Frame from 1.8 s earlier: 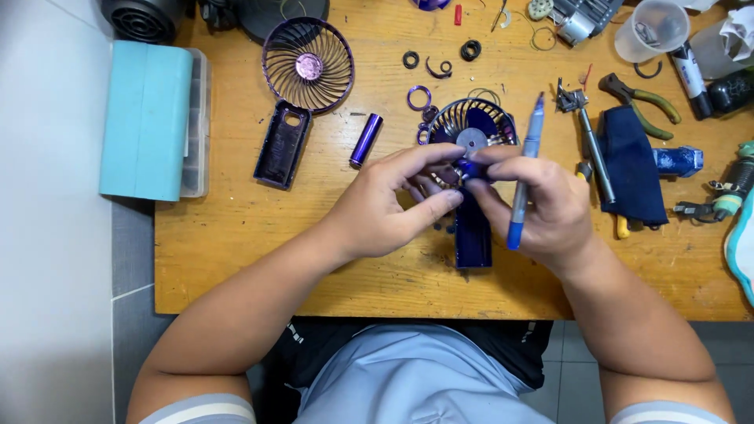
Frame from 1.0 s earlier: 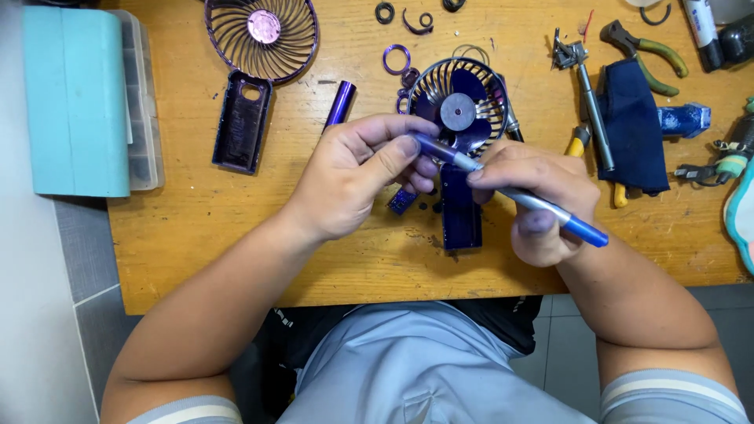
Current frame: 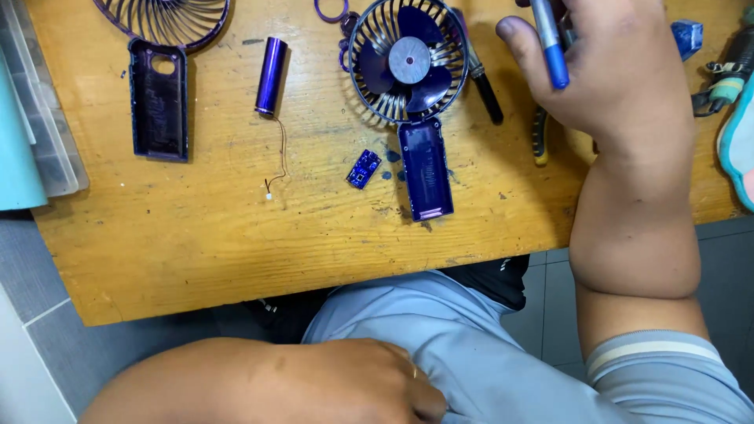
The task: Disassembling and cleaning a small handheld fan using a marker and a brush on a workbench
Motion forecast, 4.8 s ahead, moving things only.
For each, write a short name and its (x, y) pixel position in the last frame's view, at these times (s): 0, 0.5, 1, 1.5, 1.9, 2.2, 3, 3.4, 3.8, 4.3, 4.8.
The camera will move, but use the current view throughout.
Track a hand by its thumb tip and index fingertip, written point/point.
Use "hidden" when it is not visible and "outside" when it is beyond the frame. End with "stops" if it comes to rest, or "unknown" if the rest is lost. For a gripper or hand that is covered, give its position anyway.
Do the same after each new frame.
dark blue fan body with blades and handle: (412, 92) (412, 92) (412, 92) (412, 92) (412, 92) (412, 92) (412, 92) (412, 92) (412, 92) (414, 98) (409, 112)
black-handled brush with pink bristles: (477, 71) (477, 71) (477, 71) (477, 71) (479, 80) (542, 16) outside outside outside (472, 31) (511, 68)
left hand: outside (393, 423)/(394, 421) (378, 219)/(347, 171) (378, 187)/(350, 170) (420, 202)/(379, 204) (412, 106)/(373, 98) (637, 418)/(630, 390) (588, 359)/(583, 349) (490, 232)/(489, 213) (347, 81)/(357, 73) (366, 124)/(345, 30)

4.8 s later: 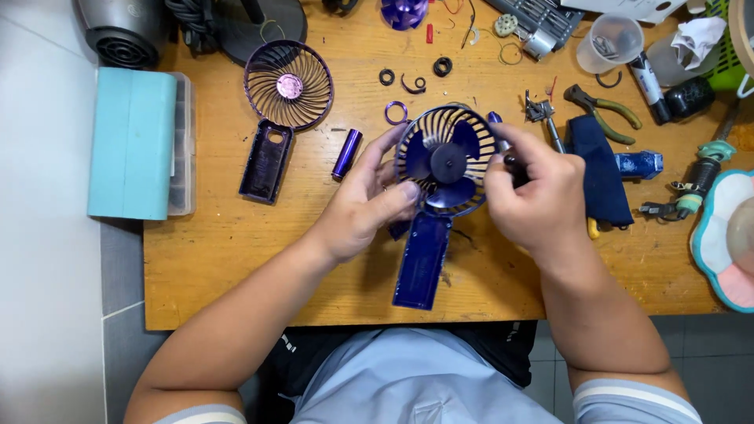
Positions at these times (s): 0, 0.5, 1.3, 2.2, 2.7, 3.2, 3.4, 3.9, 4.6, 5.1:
dark blue fan body with blades and handle: (439, 186) (406, 189) (407, 190) (404, 190) (396, 175) (396, 174) (398, 178) (402, 175) (412, 183) (410, 172)
black-handled brush with pink bristles: (512, 164) (564, 185) (469, 194) (474, 195) (446, 211) (488, 196) (477, 191) (463, 195) (469, 203) (433, 228)
left hand: (411, 188)/(403, 129) (406, 175)/(395, 135) (406, 183)/(389, 131) (404, 183)/(388, 121) (390, 168)/(356, 112) (393, 169)/(362, 111) (392, 170)/(366, 114) (399, 179)/(370, 115) (405, 186)/(381, 120) (375, 164)/(376, 113)
right hand: (499, 164)/(487, 135) (611, 194)/(569, 158) (479, 213)/(473, 183) (480, 209)/(474, 184) (457, 226)/(455, 197) (488, 203)/(484, 183) (474, 207)/(472, 186) (466, 207)/(465, 187) (481, 221)/(473, 194) (439, 256)/(428, 225)

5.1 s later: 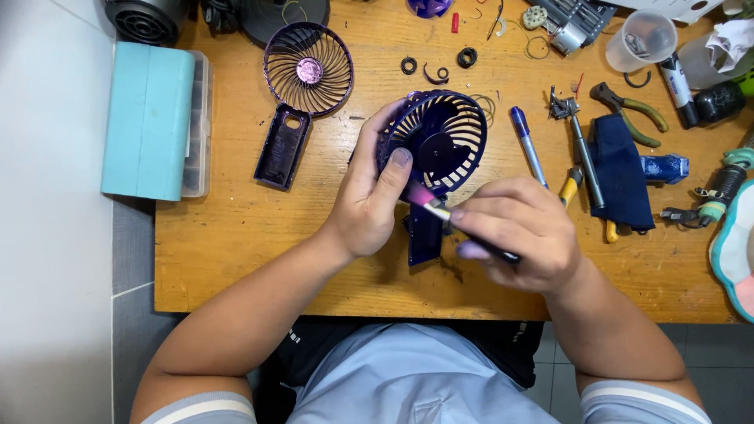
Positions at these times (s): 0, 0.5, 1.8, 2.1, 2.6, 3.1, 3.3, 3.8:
dark blue fan body with blades and handle: (432, 163) (435, 184) (349, 124) (377, 137) (416, 153) (441, 170) (433, 160) (444, 167)
black-handled brush with pink bristles: (459, 220) (479, 185) (430, 219) (484, 158) (512, 134) (545, 171) (504, 184) (470, 208)
small blue circuit board: hidden hidden (422, 215) (456, 148) hidden hidden hidden hidden
left hand: (400, 152)/(402, 99) (435, 180)/(420, 117) (330, 106)/(311, 72) (367, 124)/(353, 89) (407, 143)/(396, 104) (435, 166)/(411, 106) (426, 159)/(397, 94) (407, 153)/(408, 102)
right hand: (463, 250)/(452, 218) (493, 214)/(489, 180) (428, 227)/(408, 190) (455, 165)/(458, 118) (482, 141)/(492, 94) (569, 187)/(544, 163) (500, 193)/(491, 177) (468, 217)/(463, 193)

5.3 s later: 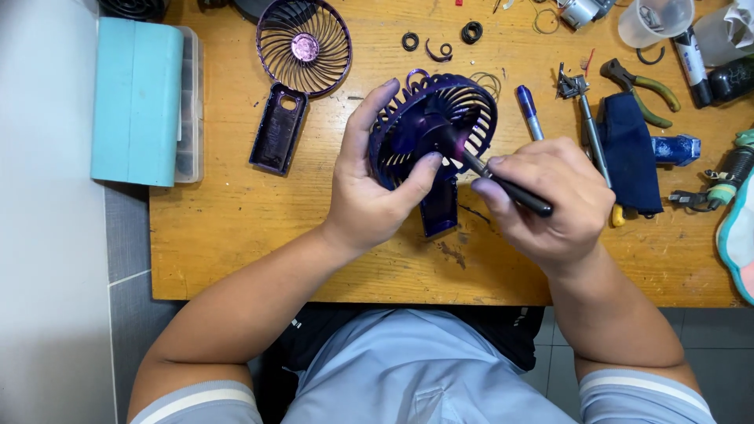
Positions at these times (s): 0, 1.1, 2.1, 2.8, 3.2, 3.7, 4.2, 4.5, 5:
dark blue fan body with blades and handle: (434, 146) (426, 150) (443, 171) (438, 185) (442, 220) (439, 215) (453, 205) (446, 189) (449, 175)
black-handled brush with pink bristles: (492, 175) (471, 194) (514, 162) (513, 167) (482, 192) (472, 207) (544, 181) (564, 118) (538, 106)
left hand: (431, 157)/(388, 87) (425, 156)/(382, 94) (443, 175)/(421, 104) (438, 166)/(423, 112) (454, 200)/(446, 146) (454, 213)/(466, 142) (458, 200)/(452, 137) (434, 168)/(443, 117) (437, 153)/(452, 140)
right hand: (490, 182)/(502, 167) (460, 198)/(467, 176) (511, 174)/(521, 154) (505, 169)/(511, 153) (474, 199)/(475, 175) (460, 216)/(457, 197) (542, 195)/(534, 175) (563, 155)/(570, 129) (478, 195)/(533, 124)

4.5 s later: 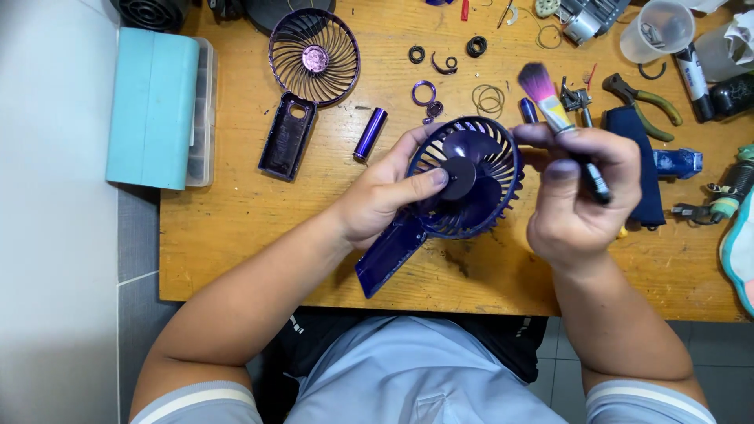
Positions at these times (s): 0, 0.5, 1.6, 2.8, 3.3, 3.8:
dark blue fan body with blades and handle: (450, 197) (453, 183) (436, 156) (427, 139) stops
black-handled brush with pink bristles: (565, 131) (540, 119) (522, 184) (501, 201) (478, 210) (480, 202)
left hand: (439, 176)/(449, 128) (442, 162)/(457, 150) (446, 173)/(454, 161) (408, 127)/(441, 140) (391, 120)/(425, 126) (416, 132)/(426, 139)
right hand: (565, 166)/(572, 142) (482, 204)/(535, 136) (509, 188)/(513, 173) (476, 216)/(467, 192) (473, 216)/(458, 193) (470, 215)/(462, 193)

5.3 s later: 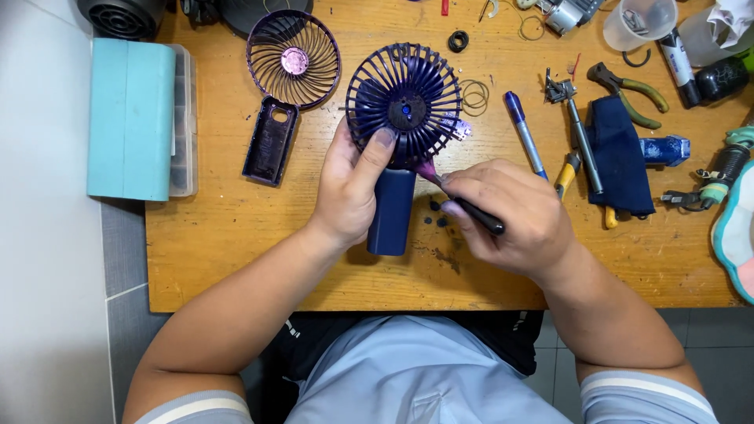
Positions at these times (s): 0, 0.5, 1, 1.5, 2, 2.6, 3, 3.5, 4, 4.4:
black-handled brush with pink bristles: (458, 198) (455, 208) (498, 196) (495, 197) (475, 199) (481, 200) (498, 196) (498, 194) (492, 187) (514, 174)
left hand: (382, 132)/(385, 111) (408, 153)/(399, 123) (408, 156)/(401, 131) (405, 149)/(400, 125) (400, 150)/(399, 127) (394, 140)/(387, 117) (404, 143)/(397, 118) (404, 141)/(400, 116) (399, 141)/(396, 114) (390, 141)/(385, 108)
right hand: (453, 207)/(445, 190) (447, 217)/(441, 198) (473, 213)/(467, 190) (476, 207)/(470, 189) (467, 205)/(459, 191) (469, 208)/(462, 192) (481, 206)/(473, 186) (485, 199)/(476, 184) (481, 195)/(475, 181) (504, 174)/(501, 164)

